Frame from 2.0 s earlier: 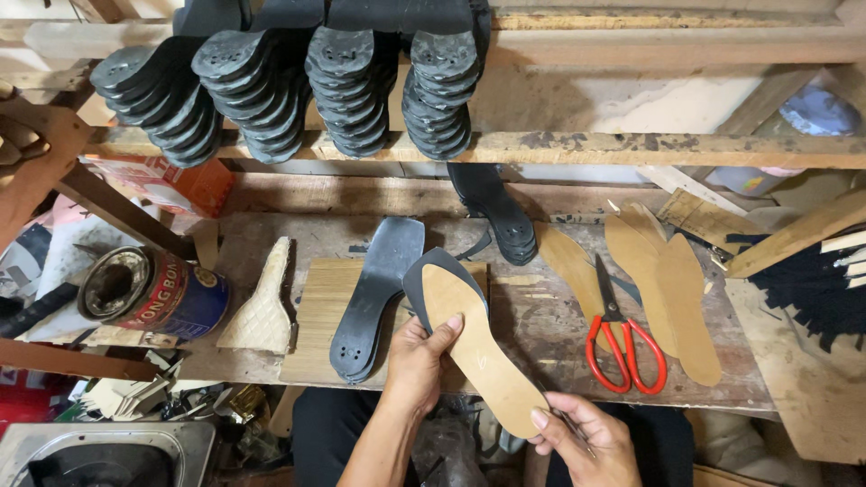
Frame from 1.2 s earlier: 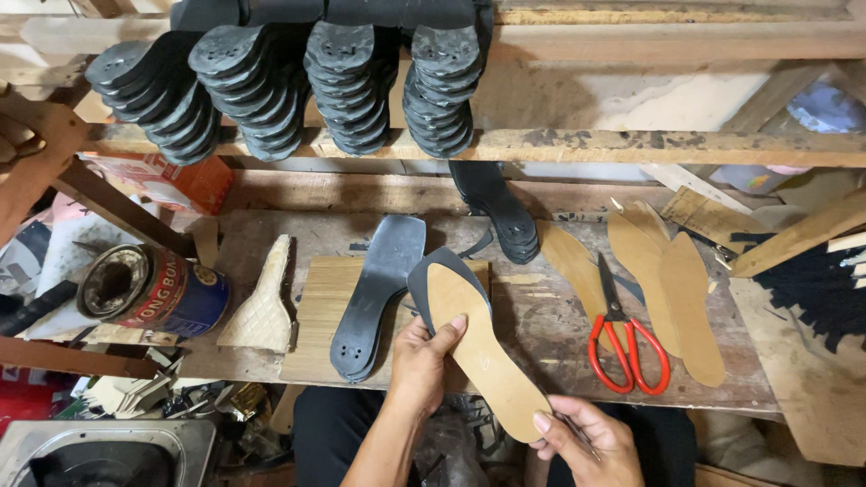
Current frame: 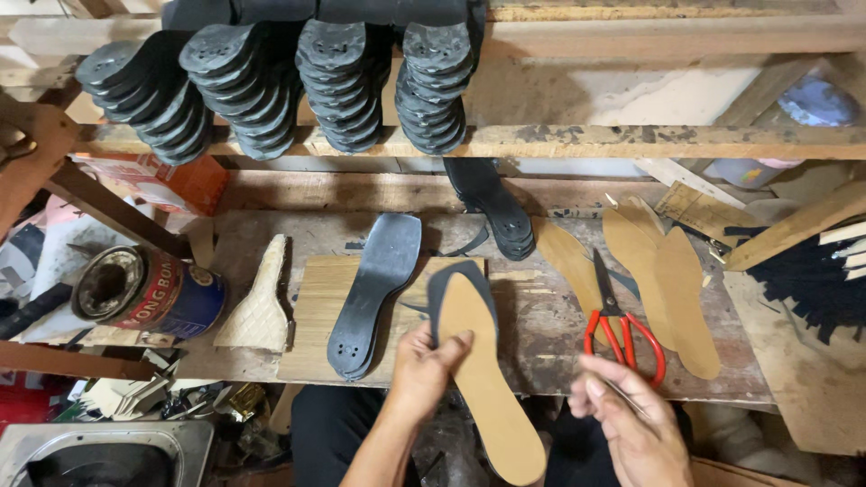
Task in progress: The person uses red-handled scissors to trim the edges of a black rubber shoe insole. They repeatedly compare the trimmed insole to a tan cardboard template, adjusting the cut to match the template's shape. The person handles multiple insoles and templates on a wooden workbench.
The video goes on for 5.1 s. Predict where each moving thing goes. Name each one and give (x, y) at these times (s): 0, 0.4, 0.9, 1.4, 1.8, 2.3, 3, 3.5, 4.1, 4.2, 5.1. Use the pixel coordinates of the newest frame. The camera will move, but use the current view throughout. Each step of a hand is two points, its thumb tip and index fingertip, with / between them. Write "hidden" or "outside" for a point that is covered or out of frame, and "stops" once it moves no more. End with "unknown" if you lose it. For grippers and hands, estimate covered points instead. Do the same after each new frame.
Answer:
black rubber insole: (440, 285) (484, 314) (475, 309) (467, 298) (470, 303) (476, 313) (473, 316) (468, 311) (470, 322) (482, 330) (456, 326)
tan cardboard insole template: (483, 379) (509, 406) (497, 398) (491, 378) (495, 383) (497, 403) (496, 398) (495, 388) (499, 400) (508, 409) (508, 412)
thin metal marking needle: (622, 396) (576, 359) (487, 350) (513, 334) (532, 322) (498, 360) (504, 313) (521, 309) hidden hidden hidden
left hand: (466, 335)/(471, 327) (501, 369)/(508, 362) (492, 363)/(500, 354) (488, 349)/(493, 339) (490, 356)/(496, 345) (492, 367)/(500, 359) (493, 372)/(499, 364) (493, 365)/(498, 352) (494, 384)/(500, 367) (504, 392)/(510, 376) (490, 373)/(496, 368)
right hand: (603, 385)/(584, 362) (569, 361)/(549, 355) (502, 353)/(497, 346) (520, 341)/(513, 304) (517, 332)/(505, 322) (486, 363)/(482, 359) (507, 321)/(503, 314) (518, 309)/(515, 301) (533, 330)/(537, 303) (517, 349)/(523, 317) (534, 394)/(534, 357)

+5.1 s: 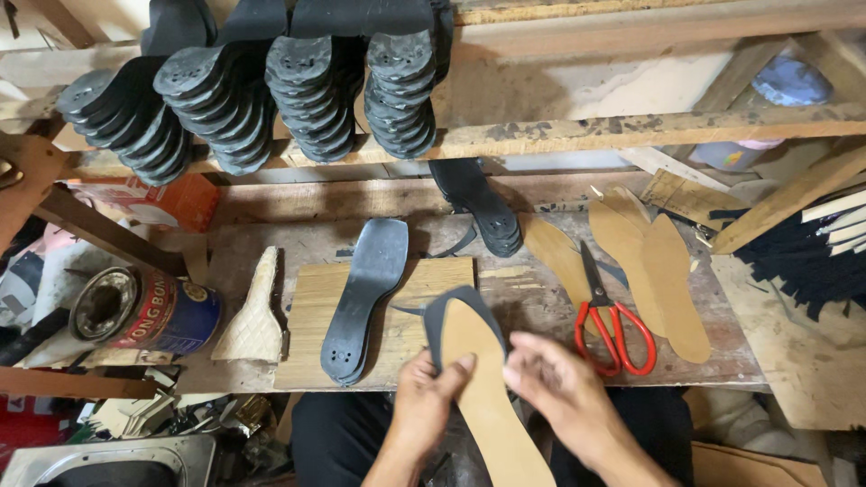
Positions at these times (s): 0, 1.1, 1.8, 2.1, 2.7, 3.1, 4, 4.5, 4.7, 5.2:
black rubber insole: (434, 318) (398, 301) (411, 299) (414, 297) (416, 296) (422, 297) stops
tan cardboard insole template: (487, 396) (468, 377) (476, 370) (479, 368) (480, 369) (488, 371) (490, 374) (487, 368) stops
left hand: (468, 360)/(474, 356) (439, 336)/(446, 329) (449, 329)/(449, 320) (453, 327)/(452, 318) (454, 328)/(453, 314) (460, 331)/(459, 316) (463, 331)/(464, 317) (463, 326)/(463, 312) stops
right hand: (511, 377)/(512, 343) (513, 441)/(508, 424) (524, 440)/(517, 417) (526, 439)/(520, 419) (520, 438)/(515, 430) (527, 441)/(518, 432) (529, 442)/(524, 437) (527, 436)/(523, 426) (529, 437)/(526, 423) (532, 437)/(525, 416)

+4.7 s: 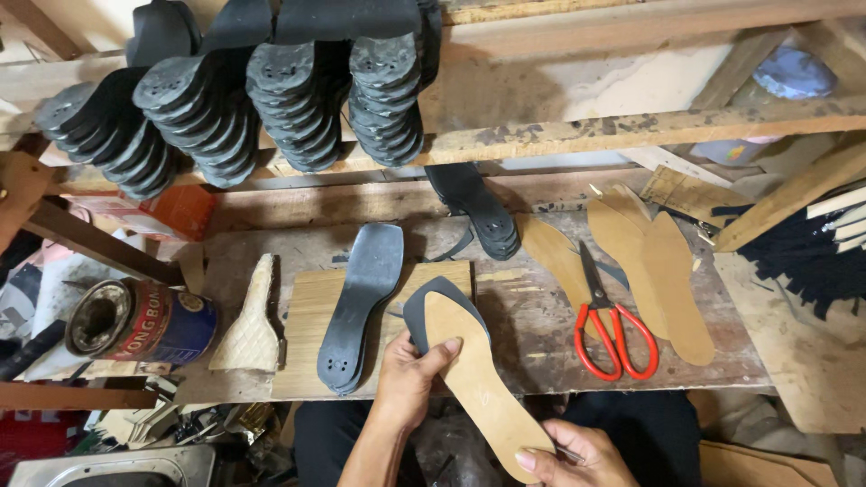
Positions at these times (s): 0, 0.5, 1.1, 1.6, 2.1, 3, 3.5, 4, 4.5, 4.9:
black rubber insole: (415, 308) (417, 310) (419, 320) (464, 353) (469, 370) (474, 361) (475, 356) (464, 347) (480, 362) (476, 363)
tan cardboard insole template: (482, 387) (483, 385) (486, 401) (500, 433) (501, 448) (505, 441) (504, 432) (499, 424) (506, 446) (503, 452)
thin metal marking needle: (570, 455) (572, 457) (570, 429) (569, 402) hidden hidden (518, 360) (525, 369) (499, 408) (486, 415)
left hand: (456, 344)/(455, 331) (455, 344)/(456, 331) (459, 356)/(459, 338) (493, 400)/(497, 389) (496, 423)/(501, 400) (499, 411)/(506, 396) (499, 407)/(505, 386) (490, 395)/(494, 380) (500, 415)/(510, 399) (496, 420)/(506, 401)
right hand: (526, 458)/(523, 442) (529, 458)/(522, 433) (531, 476)/(526, 454) (571, 409)/(555, 394) (506, 401)/(506, 391) (510, 392)/(509, 381) (526, 367)/(526, 355) (539, 387)/(539, 373) (512, 422)/(513, 408) (499, 427)/(500, 412)

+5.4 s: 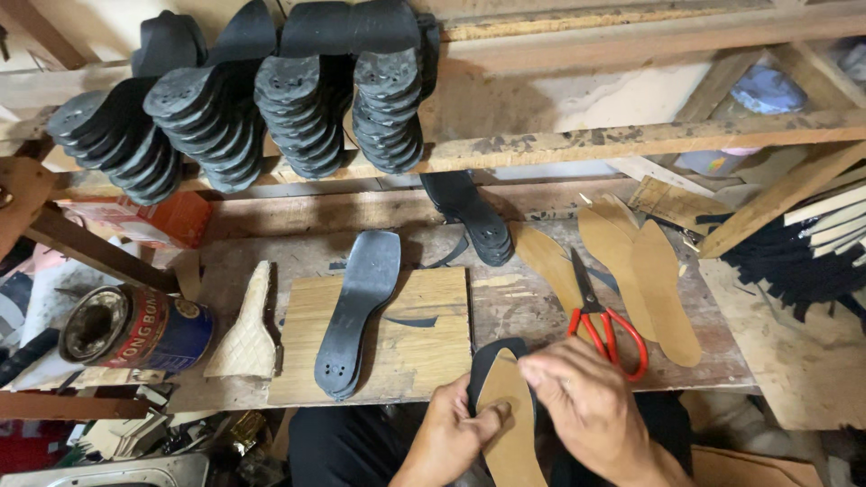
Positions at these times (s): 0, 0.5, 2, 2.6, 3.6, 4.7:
black rubber insole: (483, 360) (464, 346) (456, 396) (455, 391) (461, 380) (472, 401)
tan cardboard insole template: (511, 430) (496, 417) (533, 358) (489, 323) (510, 339) (510, 339)
red-handled scissors: (593, 310) (593, 310) (593, 310) (593, 310) (586, 319) (528, 421)
thin metal marking needle: (517, 360) (528, 389) (577, 381) hidden (543, 335) (543, 335)
left hand: (510, 409)/(516, 383) (490, 389)/(494, 375) (429, 360)/(443, 357) (437, 365)/(443, 354) (444, 349)/(449, 333) (451, 362)/(454, 336)
right hand: (529, 372)/(531, 362) (538, 385)/(537, 377) (539, 423)/(551, 369) (496, 356)/(503, 317) (577, 368)/(584, 338) (536, 420)/(515, 430)

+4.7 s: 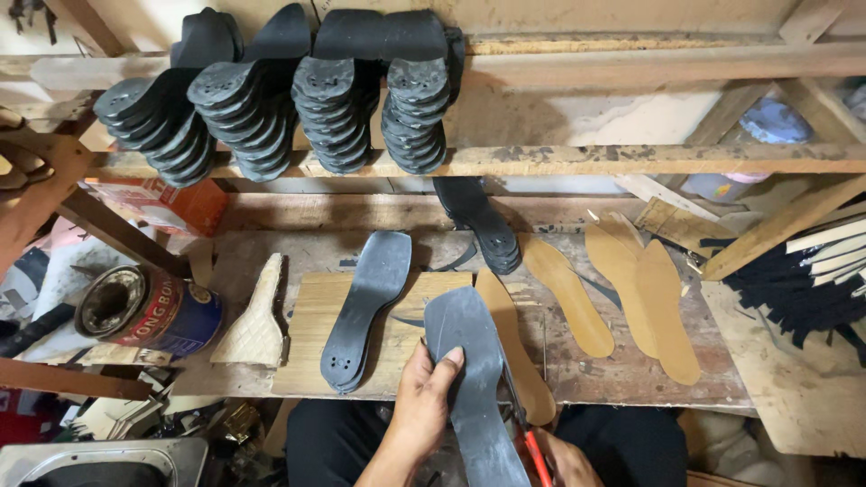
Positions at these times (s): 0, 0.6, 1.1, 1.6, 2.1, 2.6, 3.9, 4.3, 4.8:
black rubber insole: (475, 391) (473, 393) (474, 387) (475, 384) (468, 387) (462, 389) (458, 378) (462, 391) (466, 401)
left hand: (458, 352)/(461, 329) (455, 357)/(458, 332) (458, 352)/(460, 327) (459, 350)/(462, 330) (458, 335)/(456, 316) (454, 340)/(453, 321) (454, 334)/(455, 313) (459, 349)/(461, 327) (462, 358)/(464, 335)
right hand: (532, 421)/(511, 431) (532, 425)/(510, 429) (533, 439)/(516, 435) (544, 436)/(522, 438) (524, 444)/(520, 450) (525, 452)/(519, 459) (513, 456)/(516, 450) (519, 439)/(515, 450) (510, 458)/(512, 448)

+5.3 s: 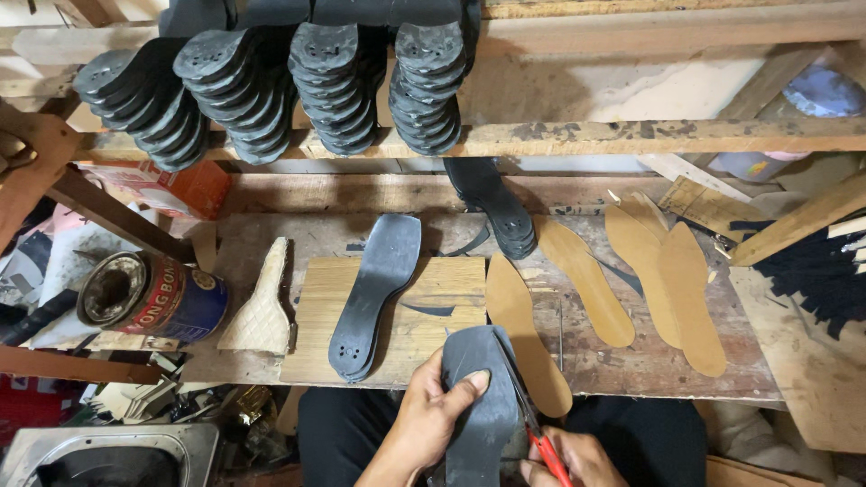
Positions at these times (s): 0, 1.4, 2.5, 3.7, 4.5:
black rubber insole: (484, 419) (482, 417) (479, 431) (468, 442) (422, 357)
red-handled scissors: (532, 423) (531, 416) (542, 419) (571, 424) (557, 416)
left hand: (485, 379)/(489, 353) (488, 384)/(494, 355) (491, 403)/(501, 373) (488, 421)/(507, 393) (488, 355)/(494, 340)
right hand: (527, 470)/(540, 469) (526, 461)/(539, 459) (541, 466)/(555, 458) (585, 469)/(615, 458) (554, 468)/(573, 476)

